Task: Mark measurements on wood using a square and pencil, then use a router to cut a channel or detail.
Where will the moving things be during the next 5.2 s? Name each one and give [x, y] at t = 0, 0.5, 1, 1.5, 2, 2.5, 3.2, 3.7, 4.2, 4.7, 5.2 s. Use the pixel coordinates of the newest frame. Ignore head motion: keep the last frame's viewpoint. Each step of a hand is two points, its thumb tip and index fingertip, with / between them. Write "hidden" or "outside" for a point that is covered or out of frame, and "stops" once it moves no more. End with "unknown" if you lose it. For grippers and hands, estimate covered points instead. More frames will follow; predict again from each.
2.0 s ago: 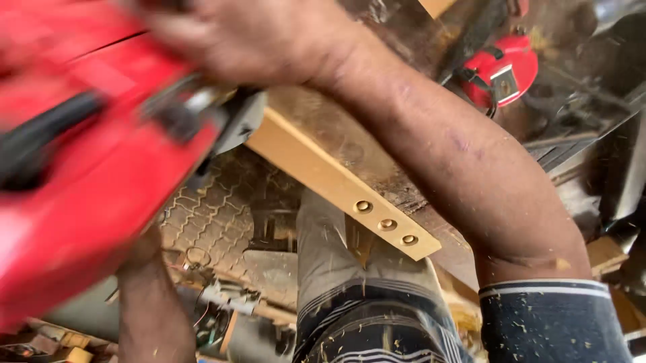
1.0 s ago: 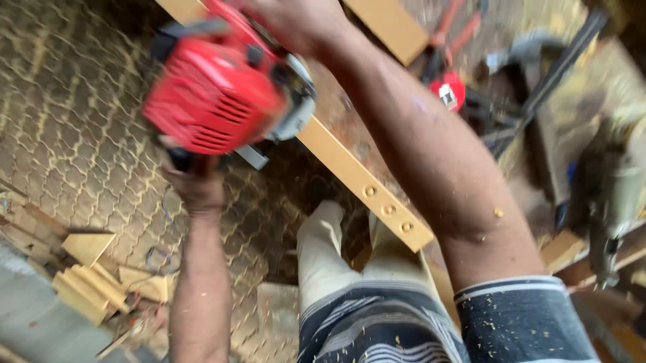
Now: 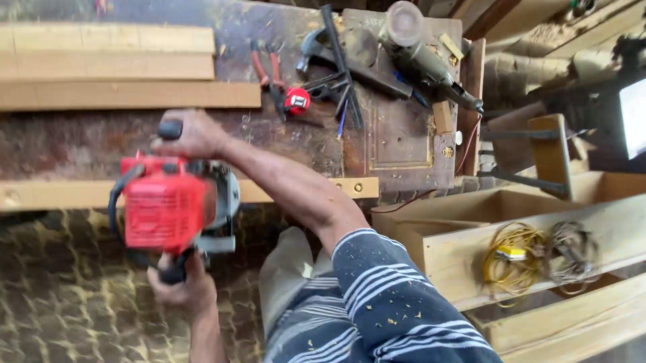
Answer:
red plunge router: [174, 207] [354, 180] [429, 156] [426, 144] [433, 156] [433, 156] [433, 156] [433, 156] [438, 151] [440, 153] [434, 146]
black combination square: [338, 79] [338, 79] [338, 79] [338, 79] [338, 79] [341, 90] [337, 82] [261, 235] [255, 258] [225, 205] [243, 196]
blue pencil: [342, 119] [342, 119] [342, 119] [342, 119] [342, 119] [339, 121] [427, 225] [468, 264] [476, 204] [467, 207] [473, 192]
left hand: [192, 253]/[172, 257] [328, 217]/[310, 203] [401, 175]/[401, 177] [404, 173]/[400, 179] [367, 165]/[357, 163] [329, 93]/[332, 87] [312, 95]/[311, 83] [255, 257]/[246, 240] [254, 283]/[248, 269] [222, 238]/[217, 229] [238, 224]/[234, 211]
right hand: [159, 152]/[170, 139] [378, 127]/[380, 124] [455, 118]/[458, 111] [450, 105]/[457, 96] [425, 118]/[427, 108] [332, 133]/[343, 141] [407, 250]/[414, 236] [442, 256]/[443, 251] [454, 202]/[462, 214] [453, 210]/[462, 220] [469, 193]/[477, 202]

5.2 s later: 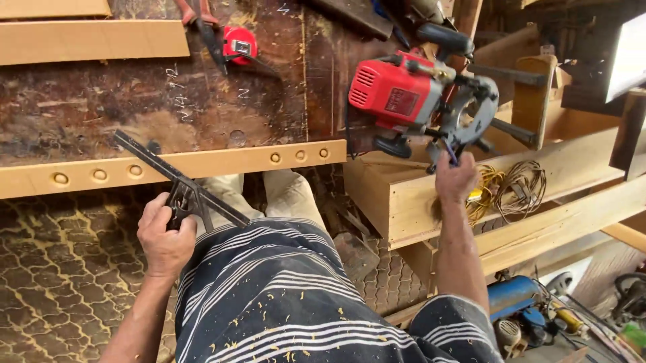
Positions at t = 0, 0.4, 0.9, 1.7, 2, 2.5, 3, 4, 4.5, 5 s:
black combination square: [186, 186] [188, 196] [242, 201] [264, 184] [263, 179] [264, 180] [265, 178] [260, 183] [228, 184] [145, 197]
blue pencil: [450, 152] [460, 129] [479, 139] [346, 256] [342, 231] [325, 207] [313, 192] [261, 160] [305, 152] [239, 192]
left hand: [187, 215]/[179, 201] [186, 224]/[181, 215] [232, 226]/[229, 221] [240, 200]/[238, 198] [242, 197]/[237, 196] [239, 196]/[235, 197] [239, 194]/[235, 196] [238, 196]/[235, 195] [208, 201]/[204, 201] [120, 213]/[116, 216]
right hand: [446, 152]/[452, 162] [450, 130]/[458, 141] [470, 147]/[467, 142] [333, 247]/[332, 247] [331, 221]/[329, 218] [310, 199]/[309, 194] [297, 185]/[297, 182] [256, 167]/[260, 165] [289, 144]/[287, 141] [222, 188]/[220, 181]

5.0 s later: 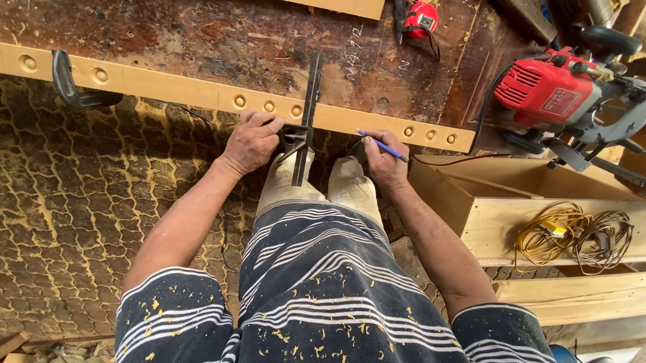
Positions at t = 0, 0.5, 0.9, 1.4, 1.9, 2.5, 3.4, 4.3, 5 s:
black combination square: [305, 129] [304, 128] [304, 129] [305, 129] [299, 138] [285, 161] [354, 102] [463, 53] [463, 53]
blue pencil: [384, 146] [339, 145] [334, 142] [325, 154] [376, 192] [407, 205] [469, 57] outside hidden
left hand: [275, 140]/[271, 142] [275, 142]/[270, 144] [275, 143]/[270, 144] [275, 142]/[272, 143] [274, 157]/[272, 156] [279, 190]/[271, 184] [331, 133]/[332, 122] [368, 141]/[365, 139] [250, 255]/[249, 259]
right hand: [368, 139]/[367, 134] [330, 137]/[329, 129] [326, 134]/[325, 124] [318, 144]/[315, 137] [364, 190]/[363, 186] [390, 206]/[391, 202] [456, 68]/[463, 68] [423, 127]/[419, 120] [263, 157]/[262, 147]

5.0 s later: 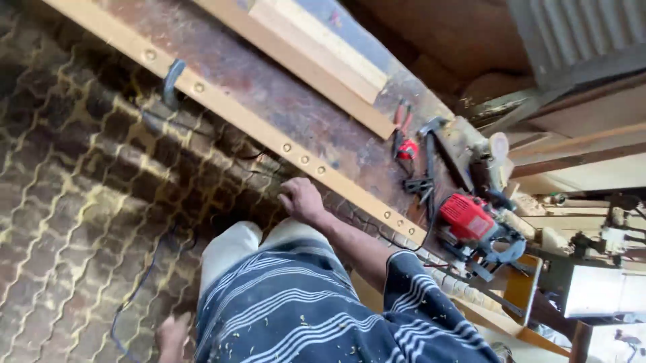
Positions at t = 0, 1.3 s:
left hand: [190, 306]/[184, 312] [206, 171]/[191, 169]
right hand: [283, 197]/[284, 189] [281, 309]/[284, 313]

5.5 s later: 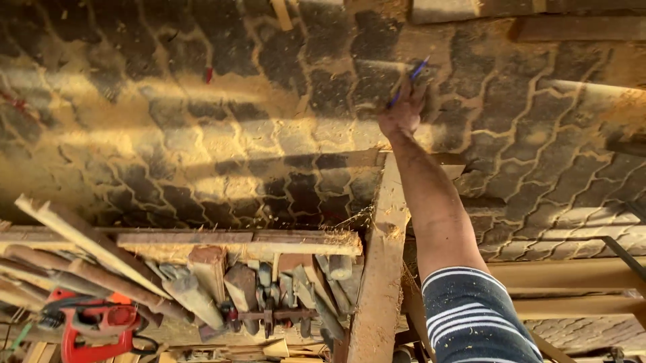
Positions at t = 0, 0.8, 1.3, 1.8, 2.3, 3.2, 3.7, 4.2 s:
blue pencil: [408, 83] hidden hidden outside outside outside hidden hidden

